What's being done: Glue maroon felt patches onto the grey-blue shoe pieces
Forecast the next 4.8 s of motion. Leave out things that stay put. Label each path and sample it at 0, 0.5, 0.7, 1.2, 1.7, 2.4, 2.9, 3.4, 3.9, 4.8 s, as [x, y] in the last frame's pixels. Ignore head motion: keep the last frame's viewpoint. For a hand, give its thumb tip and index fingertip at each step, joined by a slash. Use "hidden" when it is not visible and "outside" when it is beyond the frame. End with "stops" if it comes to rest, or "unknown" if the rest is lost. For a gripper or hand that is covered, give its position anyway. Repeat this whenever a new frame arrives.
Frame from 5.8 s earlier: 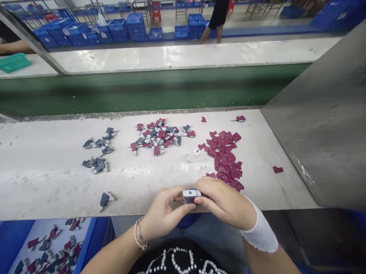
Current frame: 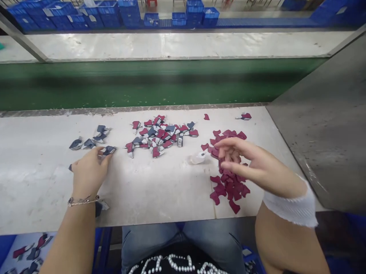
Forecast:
grey-blue shoe piece: [108, 151] [126, 153] [136, 155] [166, 159] [180, 157] [183, 161] [183, 162] stops
clear plastic glue bottle: [198, 158] [198, 158] [198, 158] [198, 158] [209, 140] [213, 166] [213, 170] [211, 170] stops

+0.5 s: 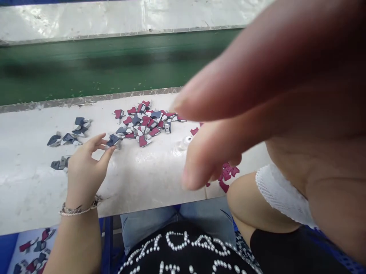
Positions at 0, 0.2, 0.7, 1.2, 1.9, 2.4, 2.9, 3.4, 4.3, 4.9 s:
grey-blue shoe piece: [109, 146] [118, 147] [148, 148] [161, 145] [164, 149] [166, 149] stops
clear plastic glue bottle: [184, 143] [184, 143] [184, 143] [194, 124] [198, 150] [199, 154] [196, 155] [195, 155] [196, 156] [199, 158]

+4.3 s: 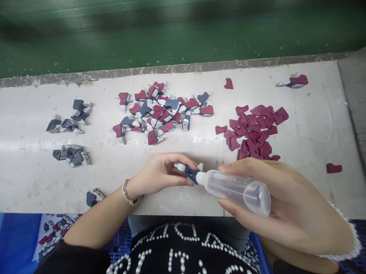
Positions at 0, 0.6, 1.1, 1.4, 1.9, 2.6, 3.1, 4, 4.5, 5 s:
grey-blue shoe piece: [192, 174] [188, 171] [189, 171] [189, 172] [191, 176] [192, 178] [191, 174] [189, 169] [189, 184] [196, 194]
clear plastic glue bottle: [236, 190] [239, 191] [239, 186] [241, 182] [241, 183] [236, 181] [243, 182] [269, 181] [205, 151] [193, 156]
left hand: [196, 184]/[198, 171] [190, 179]/[194, 167] [190, 180]/[195, 168] [191, 183]/[194, 169] [193, 188]/[196, 172] [194, 191]/[198, 174] [192, 185]/[196, 169] [190, 181]/[192, 165] [191, 198]/[192, 181] [197, 204]/[199, 191]
right hand: [220, 195]/[219, 185] [225, 197]/[228, 191] [225, 192]/[233, 187] [227, 186]/[235, 184] [228, 189]/[234, 185] [222, 190]/[229, 181] [229, 186]/[234, 181] [251, 192]/[248, 171] [194, 160]/[191, 146] [216, 131]/[219, 127]

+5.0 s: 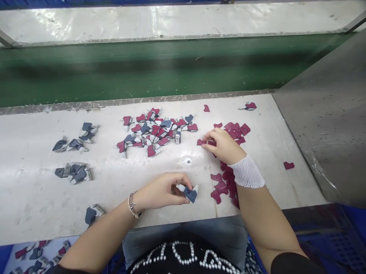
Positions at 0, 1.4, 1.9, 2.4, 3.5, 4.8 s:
grey-blue shoe piece: [190, 194] [183, 189] [177, 213] [167, 247] [196, 208] [191, 204]
maroon felt patch: [201, 142] [206, 197] hidden hidden [222, 256] [197, 216]
left hand: [192, 202]/[193, 191] [188, 195]/[182, 185] unknown
right hand: [202, 143]/[205, 140] [205, 193]/[205, 190] [214, 190]/[206, 186] unknown

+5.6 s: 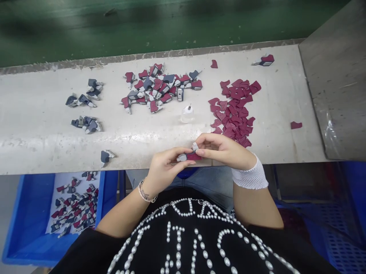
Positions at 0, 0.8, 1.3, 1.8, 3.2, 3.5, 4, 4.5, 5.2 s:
grey-blue shoe piece: [189, 155] [192, 159] [185, 148] [187, 146] [184, 145] stops
maroon felt patch: [193, 157] [194, 163] [189, 148] [188, 148] [189, 146] [189, 145] [186, 149] [189, 143] [188, 142]
left hand: [195, 162]/[193, 153] [195, 172]/[195, 158] [190, 156]/[186, 146] [189, 155]/[186, 144] [191, 149]/[183, 143] [191, 149]/[184, 143] [189, 150]/[184, 144] [189, 149]/[186, 141] [188, 149]/[186, 140]
right hand: [196, 151]/[195, 150] [199, 161]/[200, 155] [193, 150]/[189, 140] [195, 147]/[194, 149] [194, 144]/[189, 143] [195, 144]/[189, 143] [191, 147]/[189, 150] [190, 141]/[197, 143] [191, 140]/[197, 141]

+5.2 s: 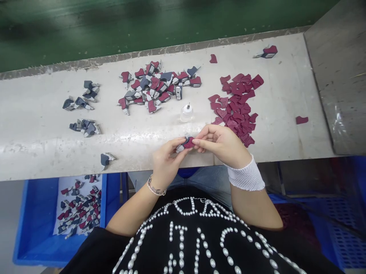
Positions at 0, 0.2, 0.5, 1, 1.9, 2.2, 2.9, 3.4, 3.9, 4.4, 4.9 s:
grey-blue shoe piece: [185, 144] [186, 143] [189, 145] [189, 148] [191, 152] [193, 159] [192, 162] [189, 168] [183, 166] [192, 213] [175, 220]
maroon felt patch: [188, 143] [189, 143] [190, 147] [192, 151] [189, 157] hidden hidden hidden hidden hidden hidden
left hand: [189, 149]/[186, 140] [190, 150]/[186, 140] [191, 153]/[188, 143] [192, 157]/[190, 147] [192, 162]/[186, 148] [195, 169]/[196, 158] [195, 169]/[196, 163] [194, 177]/[193, 168] [190, 175]/[186, 172] [196, 222]/[196, 210] [180, 232]/[181, 215]
right hand: [191, 141]/[198, 141] [191, 141]/[198, 141] [192, 145]/[196, 138] [192, 145]/[192, 146] [192, 156]/[185, 150] [195, 164]/[187, 159] [194, 165]/[191, 168] [197, 170]/[195, 169] [188, 170]/[186, 167] [196, 226]/[205, 222] [175, 233]/[182, 225]

